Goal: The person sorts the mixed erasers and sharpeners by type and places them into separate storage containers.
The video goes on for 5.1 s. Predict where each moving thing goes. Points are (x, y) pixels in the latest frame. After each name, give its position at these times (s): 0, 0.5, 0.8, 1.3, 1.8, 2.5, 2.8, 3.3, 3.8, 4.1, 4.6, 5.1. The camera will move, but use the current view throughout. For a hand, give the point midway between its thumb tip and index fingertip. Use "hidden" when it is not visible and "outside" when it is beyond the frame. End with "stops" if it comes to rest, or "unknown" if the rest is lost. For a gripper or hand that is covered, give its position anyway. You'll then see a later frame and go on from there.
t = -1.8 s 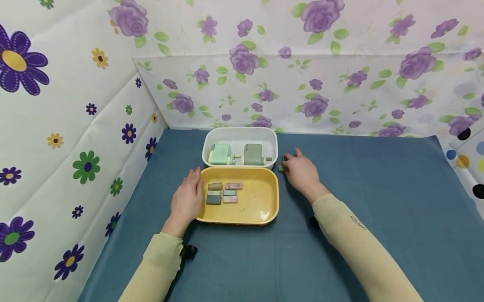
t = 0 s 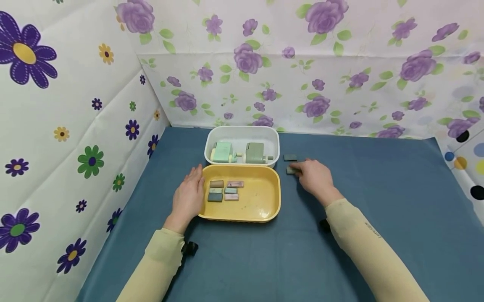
gray-green eraser: (292, 170) (297, 167) (296, 166) (292, 166) (282, 171) (265, 178) (259, 182) (250, 192) (247, 197) stops
right hand: (289, 168) (294, 167) (294, 166) (288, 167) (279, 171) (262, 179) (256, 182) (246, 191) (243, 196) stops

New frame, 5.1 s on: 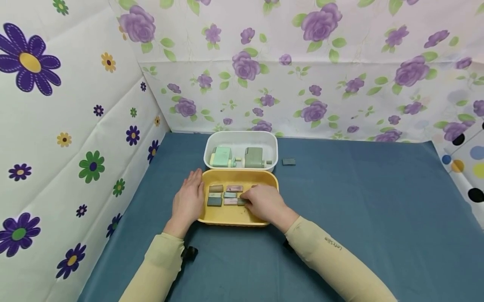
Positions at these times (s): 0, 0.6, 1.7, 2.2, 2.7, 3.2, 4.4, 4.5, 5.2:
dark blue eraser: (288, 161) (288, 161) (288, 161) (288, 161) (288, 161) (287, 162) (294, 167) (292, 167) (260, 183)
right hand: (240, 202) (240, 202) (281, 159) (284, 160) (285, 161) (285, 161) (291, 167) (289, 167) (258, 184)

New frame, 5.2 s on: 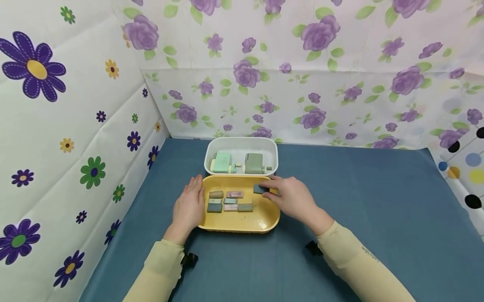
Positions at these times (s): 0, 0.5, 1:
dark blue eraser: (260, 189) (249, 198) (247, 199)
right hand: (258, 190) (248, 199) (246, 200)

